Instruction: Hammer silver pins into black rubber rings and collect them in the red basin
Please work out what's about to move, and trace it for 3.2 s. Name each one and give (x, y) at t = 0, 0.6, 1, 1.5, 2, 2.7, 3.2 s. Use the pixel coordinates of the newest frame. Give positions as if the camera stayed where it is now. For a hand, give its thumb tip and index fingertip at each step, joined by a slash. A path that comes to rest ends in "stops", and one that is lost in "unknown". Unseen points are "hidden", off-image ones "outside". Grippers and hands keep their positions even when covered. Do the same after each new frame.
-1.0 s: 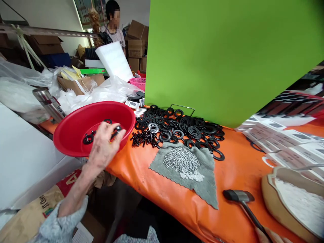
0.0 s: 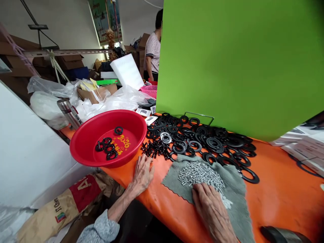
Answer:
left hand: (150, 165)/(152, 161) (153, 157)/(156, 157) (163, 146)/(159, 140) (158, 147)/(160, 142) (161, 161)/(166, 154) (158, 166)/(165, 157) (164, 166)/(165, 157)
right hand: (194, 188)/(192, 191) (212, 200)/(209, 196) (194, 179)/(191, 176) (158, 148)/(159, 144) (184, 156)/(180, 151) (197, 145)/(198, 144) (197, 124)/(200, 122)

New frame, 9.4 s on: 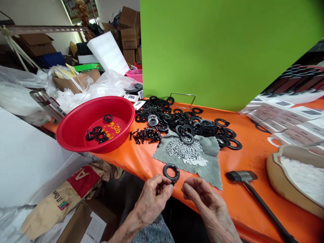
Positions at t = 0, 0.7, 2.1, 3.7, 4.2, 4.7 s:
black rubber ring: (171, 173) (171, 173) (177, 179) stops
small black peg: (172, 184) (171, 192) hidden hidden hidden hidden
left hand: (174, 186)/(175, 189) (173, 194)/(177, 197) (177, 176)/(180, 177) (175, 175)/(177, 183) stops
right hand: (186, 183)/(185, 186) (178, 188)/(178, 189) (186, 176)/(183, 177) unknown

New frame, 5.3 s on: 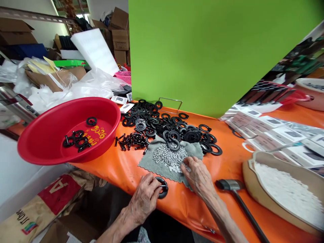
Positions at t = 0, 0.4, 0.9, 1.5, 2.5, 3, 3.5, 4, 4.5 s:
black rubber ring: (160, 188) (160, 188) (161, 187) (161, 188) (161, 190) (159, 198) (158, 195) (155, 190) (154, 189)
left hand: (158, 186)/(163, 189) (159, 187)/(163, 188) (159, 186)/(164, 189) (159, 186)/(162, 191) (159, 188)/(163, 193) (158, 193)/(158, 199) (156, 189)/(157, 194) (153, 190)/(157, 192) (153, 188)/(157, 193)
right hand: (182, 163)/(183, 165) (181, 160)/(181, 164) (178, 186)/(174, 188) (167, 189)/(165, 190) (175, 191)/(170, 186) (178, 187)/(176, 186) (177, 187)/(174, 184) (162, 191)/(159, 187) (162, 188)/(159, 192)

